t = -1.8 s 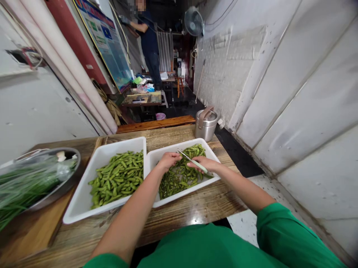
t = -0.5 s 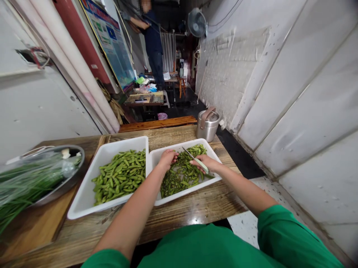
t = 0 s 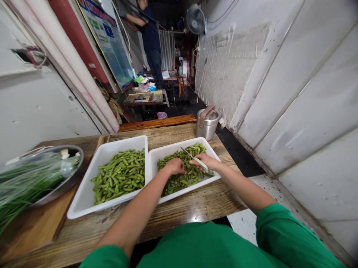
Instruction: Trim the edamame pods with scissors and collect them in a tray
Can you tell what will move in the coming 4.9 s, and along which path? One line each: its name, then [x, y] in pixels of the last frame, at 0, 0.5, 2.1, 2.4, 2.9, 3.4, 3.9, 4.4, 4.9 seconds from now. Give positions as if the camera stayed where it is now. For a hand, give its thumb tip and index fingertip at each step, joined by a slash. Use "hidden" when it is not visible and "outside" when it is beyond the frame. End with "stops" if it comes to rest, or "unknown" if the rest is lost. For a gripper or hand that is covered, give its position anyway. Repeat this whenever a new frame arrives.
left hand: [185, 173]/[184, 170] [184, 154]/[183, 157] unknown

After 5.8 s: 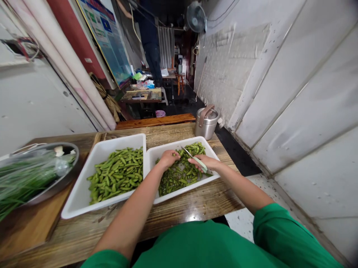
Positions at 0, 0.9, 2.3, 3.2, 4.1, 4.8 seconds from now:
left hand: [180, 157]/[179, 156] [180, 153]/[178, 152] [181, 155]/[180, 157] [180, 166]/[178, 164] [180, 155]/[176, 152] [181, 153]/[179, 151]

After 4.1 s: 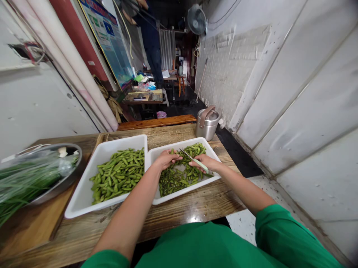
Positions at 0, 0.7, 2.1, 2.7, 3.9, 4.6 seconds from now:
handful of green edamame pods: [176, 156] [177, 151] [114, 139] hidden hidden hidden
left hand: [181, 156]/[177, 153] [182, 154]/[180, 152] [125, 143]/[116, 139] [188, 186]/[189, 183] [180, 155]/[177, 155] [179, 155]/[177, 155]

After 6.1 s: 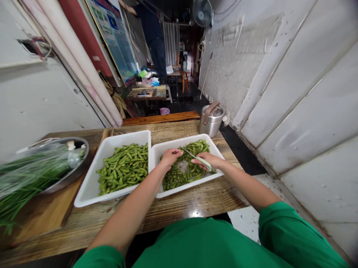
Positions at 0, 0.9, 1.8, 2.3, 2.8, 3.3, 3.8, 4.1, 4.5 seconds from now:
left hand: [184, 153]/[182, 153] [185, 152]/[184, 153] [193, 162]/[191, 162] [185, 147]/[184, 149] [187, 149]/[185, 151] [186, 151]/[185, 153] [179, 149]/[178, 147] [180, 150]/[179, 147] unknown

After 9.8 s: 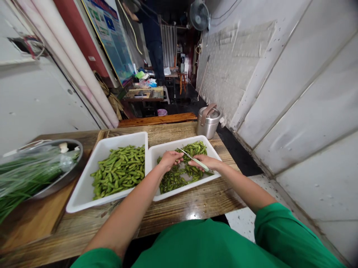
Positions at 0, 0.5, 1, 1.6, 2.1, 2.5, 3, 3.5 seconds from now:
left hand: [186, 154]/[183, 158] [181, 151]/[179, 152] [181, 149]/[178, 153] [181, 148]/[178, 152] [149, 152]/[146, 149] [182, 174]/[184, 170] [187, 159]/[184, 159] [182, 153]/[181, 154]

